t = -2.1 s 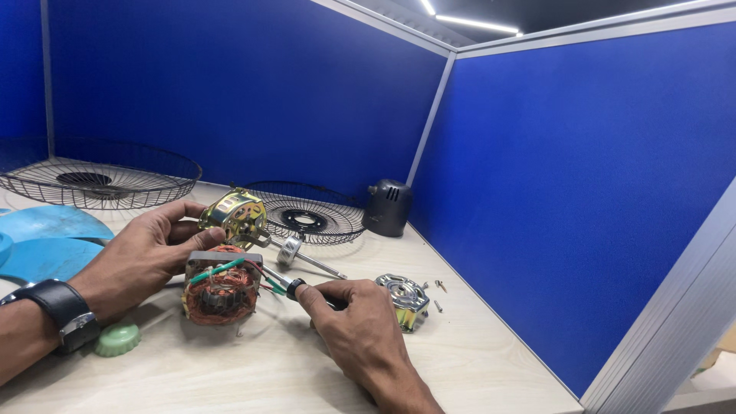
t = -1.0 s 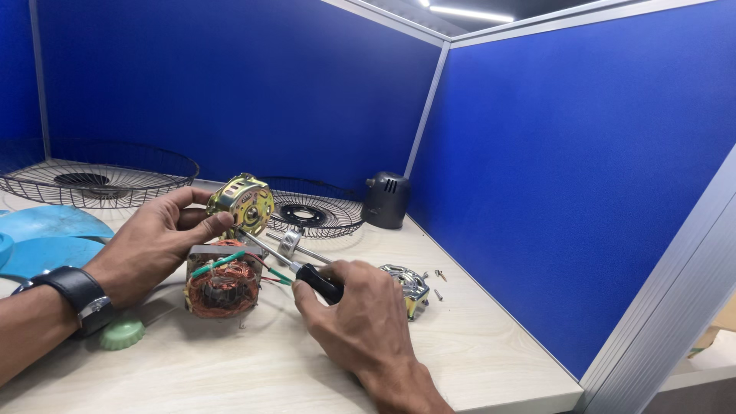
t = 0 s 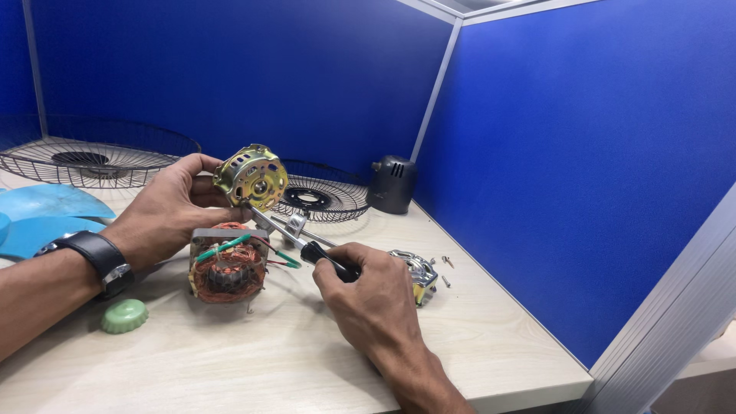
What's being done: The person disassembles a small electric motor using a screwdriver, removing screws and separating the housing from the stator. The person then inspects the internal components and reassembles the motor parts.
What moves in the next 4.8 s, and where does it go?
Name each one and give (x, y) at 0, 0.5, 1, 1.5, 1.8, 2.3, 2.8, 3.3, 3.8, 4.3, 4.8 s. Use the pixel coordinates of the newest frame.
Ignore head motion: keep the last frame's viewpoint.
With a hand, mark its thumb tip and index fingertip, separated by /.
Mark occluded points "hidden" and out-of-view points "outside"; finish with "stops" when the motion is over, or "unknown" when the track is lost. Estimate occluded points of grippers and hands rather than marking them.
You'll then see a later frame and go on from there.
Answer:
gold motor end housing: (253, 178) (247, 179) (246, 177) (252, 181) (240, 184) (234, 184) stops
black-handled screwdriver: (313, 251) (310, 252) (313, 250) (317, 252) (309, 256) (303, 257) (305, 256) (304, 258) (304, 259) (305, 262) (306, 265)
left hand: (242, 208)/(238, 181) (245, 213)/(230, 182) (242, 208)/(232, 179) (248, 212)/(237, 181) (235, 213)/(226, 185) (233, 211)/(220, 183) (234, 211)/(220, 183) (234, 214)/(222, 184) (230, 214)/(219, 181) (229, 218)/(221, 182) (228, 221)/(220, 182)
right hand: (325, 270)/(327, 265) (325, 266)/(330, 274) (316, 266)/(336, 246) (319, 269)/(331, 257) (330, 270)/(333, 286) (312, 278)/(320, 266) (313, 278)/(322, 262) (309, 280)/(321, 257) (311, 274)/(322, 273) (313, 267)/(318, 274) (320, 271)/(324, 296)

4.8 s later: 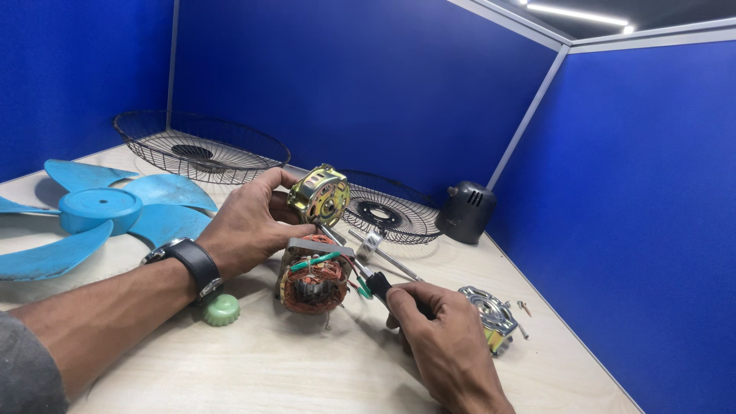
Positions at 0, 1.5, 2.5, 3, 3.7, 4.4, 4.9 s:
right hand: (392, 293)/(391, 318) (389, 301)/(399, 298) (381, 302)/(393, 291) (385, 309)/(396, 298) (383, 301)/(390, 296) (385, 284)/(383, 299) (381, 289)/(388, 292)

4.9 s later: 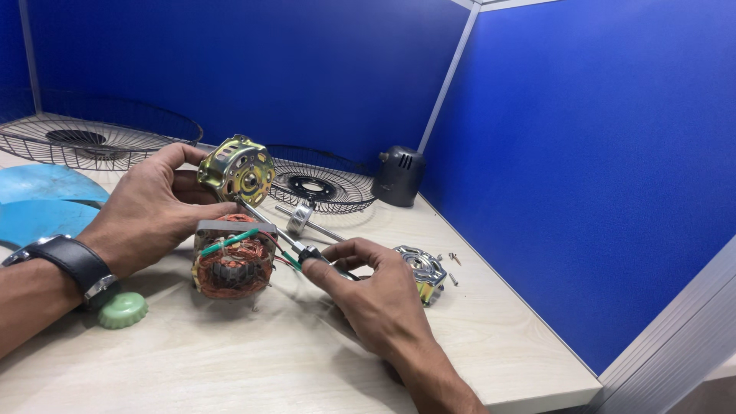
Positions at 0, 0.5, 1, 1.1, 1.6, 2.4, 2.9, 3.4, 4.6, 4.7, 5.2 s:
left hand: (234, 205)/(221, 170) (228, 207)/(212, 169) (227, 209)/(212, 174) (227, 211)/(216, 174) (217, 213)/(209, 179) (225, 213)/(212, 179) (224, 212)/(209, 174) (219, 210)/(208, 172) (221, 209)/(209, 171) (221, 207)/(211, 172) (216, 206)/(206, 165)
right hand: (309, 262)/(320, 265) (321, 256)/(317, 284) (321, 254)/(315, 277) (322, 252)/(321, 296) (309, 267)/(316, 267) (318, 259)/(321, 298) (325, 246)/(319, 295) (303, 260)/(312, 265) (313, 270)/(308, 277) (304, 275)/(311, 268) (315, 265)/(306, 292)

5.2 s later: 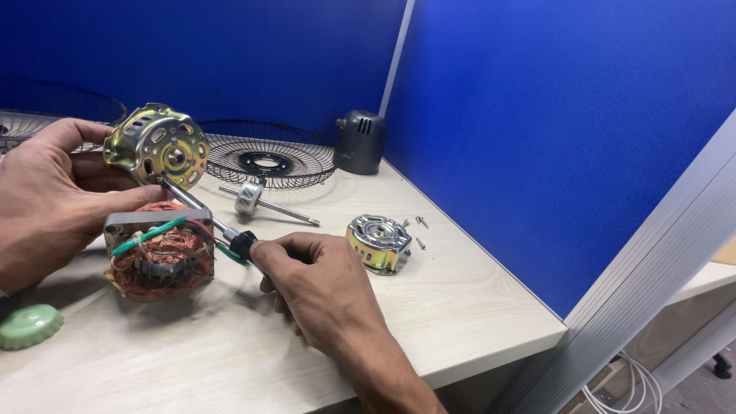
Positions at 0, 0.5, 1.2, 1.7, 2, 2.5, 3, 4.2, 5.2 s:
gold motor end housing: (158, 148) (158, 148) (161, 148) (159, 151) (158, 151) (153, 145) (150, 146) (136, 167) (132, 176)
black-handled screwdriver: (243, 244) (242, 244) (240, 243) (236, 243) (232, 241) (225, 237) (230, 238) (235, 229) (251, 238)
left hand: (149, 194)/(132, 149) (149, 201)/(129, 152) (154, 194)/(133, 150) (164, 190)/(140, 151) (164, 191)/(141, 150) (157, 192)/(135, 144) (156, 190)/(135, 146) (146, 197)/(117, 163) (140, 183)/(115, 155)
right hand: (259, 247)/(257, 277) (261, 240)/(260, 279) (264, 237)/(267, 285) (267, 246)/(268, 284) (250, 251)/(258, 261) (249, 250)/(257, 252) (248, 265)/(260, 236) (260, 228)/(253, 202) (258, 181)/(270, 183)

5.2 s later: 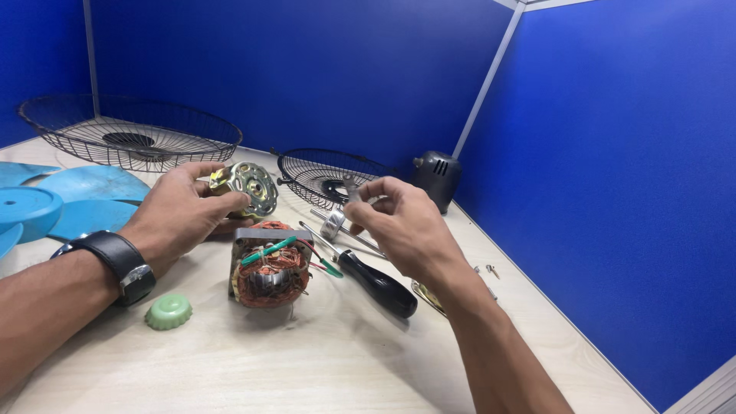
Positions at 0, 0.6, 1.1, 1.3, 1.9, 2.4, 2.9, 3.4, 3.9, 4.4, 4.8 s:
gold motor end housing: (245, 191) (247, 199) (247, 204) (249, 207) stops
black-handled screwdriver: (357, 269) (357, 269) (350, 262) (348, 254) (408, 246) (427, 272) (433, 277) (428, 291) stops
U-shaped metal bracket: (350, 190) (356, 319) stops
left hand: (248, 196)/(227, 168) (250, 211)/(221, 190) (251, 214)/(210, 195) (248, 216)/(212, 201) (242, 212)/(211, 177) (220, 212)/(210, 180) (210, 211)/(200, 177) (209, 217)/(201, 181) (186, 168)/(183, 193) (192, 196)/(158, 246) (212, 220)/(175, 257)
right hand: (352, 209)/(357, 210) (357, 314)/(369, 306) (346, 281)/(374, 267) (356, 260)/(366, 269) (405, 255)/(416, 251) (423, 284)/(435, 267) (422, 288)/(435, 275) (407, 299)/(434, 285) (445, 296)/(417, 319) (448, 298)/(435, 334) (444, 295)/(431, 332)

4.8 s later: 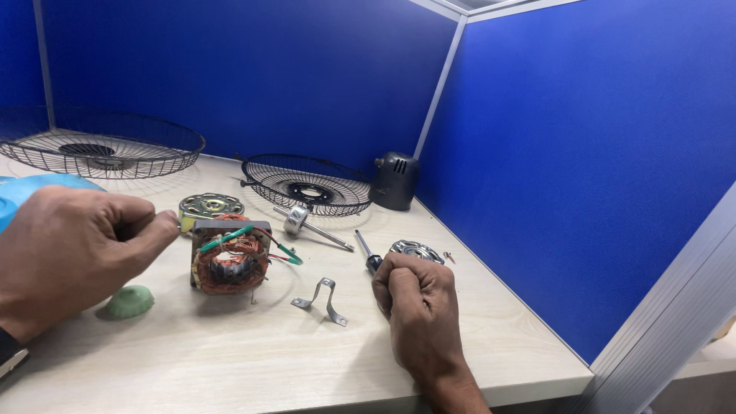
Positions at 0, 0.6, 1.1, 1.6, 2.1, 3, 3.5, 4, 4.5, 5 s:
gold motor end housing: (209, 212) (209, 212) (209, 212) (209, 212) (209, 212) (209, 212) (214, 203) (205, 151) (246, 165) (283, 168)
left hand: (177, 218)/(141, 255) (182, 217)/(166, 233) (175, 217)/(173, 229) (175, 217)/(173, 228) (177, 222)/(175, 230) (225, 198)/(191, 175) (229, 231)/(188, 178) (216, 152)/(182, 146) (220, 123)/(243, 175) (202, 162)/(199, 173)
right hand: (397, 273)/(385, 306) (379, 281)/(361, 307) (383, 285)/(360, 301) (384, 284)/(361, 300) (385, 284)/(363, 300) (309, 202)/(296, 192) (314, 203)/(303, 195) (279, 196)/(294, 159) (280, 174)/(275, 160) (319, 174)/(303, 190)

